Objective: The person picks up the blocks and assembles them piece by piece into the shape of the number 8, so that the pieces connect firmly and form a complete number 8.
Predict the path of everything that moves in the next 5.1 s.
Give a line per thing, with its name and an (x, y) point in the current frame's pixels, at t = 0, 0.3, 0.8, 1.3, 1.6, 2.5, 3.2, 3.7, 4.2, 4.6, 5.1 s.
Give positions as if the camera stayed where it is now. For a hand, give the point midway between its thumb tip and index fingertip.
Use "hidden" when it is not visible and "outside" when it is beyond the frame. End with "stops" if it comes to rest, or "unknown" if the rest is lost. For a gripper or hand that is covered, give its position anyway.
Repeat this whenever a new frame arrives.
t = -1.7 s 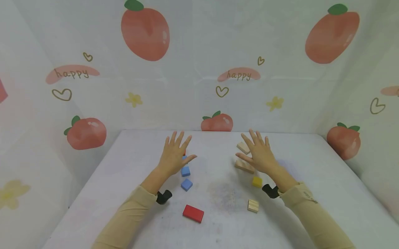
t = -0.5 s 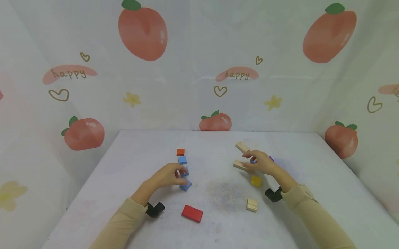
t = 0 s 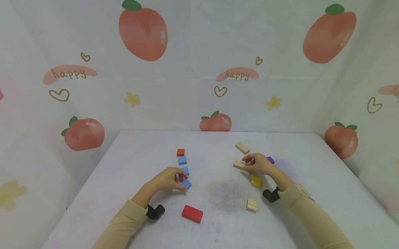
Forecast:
long wooden block: (243, 166) (243, 166) (243, 166) (243, 166) (242, 166) (232, 165) (224, 166) (221, 167) stops
right hand: (242, 166) (242, 167) (242, 168) (242, 169) (242, 167) (232, 165) (224, 166) (220, 168) stops

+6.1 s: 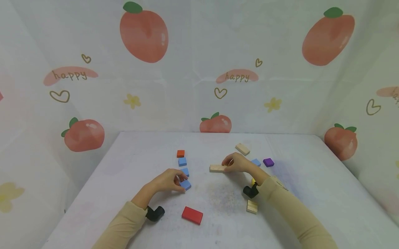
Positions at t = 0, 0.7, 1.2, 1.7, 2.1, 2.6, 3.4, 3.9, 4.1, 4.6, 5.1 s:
blue square block: (185, 185) (187, 180) (191, 173) (196, 166) (200, 163) (203, 162) (204, 162) stops
left hand: (183, 188) (185, 182) (189, 175) (195, 167) (198, 164) (201, 163) stops

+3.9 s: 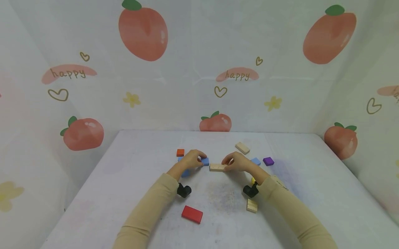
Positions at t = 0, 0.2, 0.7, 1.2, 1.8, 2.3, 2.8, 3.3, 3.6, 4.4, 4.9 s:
left hand: (203, 162) (203, 162) (204, 162) (204, 162) (204, 162) (204, 162) (205, 162) (200, 158) (195, 158) (183, 169) (181, 173)

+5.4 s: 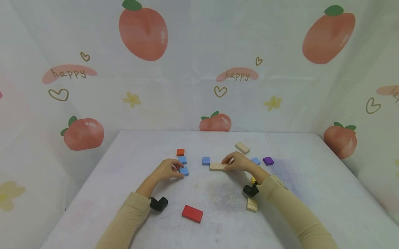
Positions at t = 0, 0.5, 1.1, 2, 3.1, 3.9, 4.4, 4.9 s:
blue square block: (184, 172) (185, 171) (190, 170) (199, 170) (205, 173) stops
left hand: (181, 174) (183, 172) (187, 171) (197, 171) (203, 174) stops

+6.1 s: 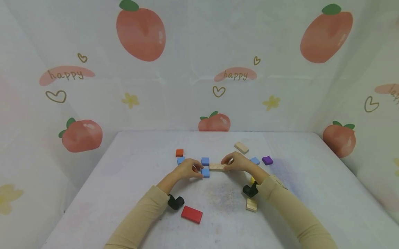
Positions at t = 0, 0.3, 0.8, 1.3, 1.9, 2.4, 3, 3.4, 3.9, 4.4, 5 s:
blue square block: (254, 161) (254, 161) (254, 161) (254, 161) (254, 161) (254, 162) (253, 161) (253, 162) (250, 161) (242, 161) (234, 161)
right hand: (221, 167) (221, 168) (225, 165) (235, 162) (251, 160) (254, 162) (253, 163) (253, 164) (250, 162) (241, 161) (234, 162)

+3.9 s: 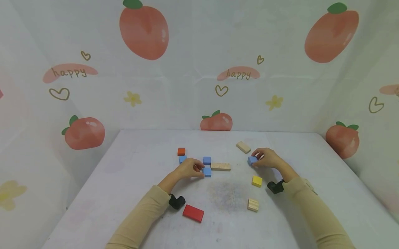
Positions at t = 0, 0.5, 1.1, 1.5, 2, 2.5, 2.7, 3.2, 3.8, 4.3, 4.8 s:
blue square block: (252, 160) (244, 160) (237, 161) (234, 161) stops
right hand: (252, 162) (243, 161) (236, 162) (233, 162) stops

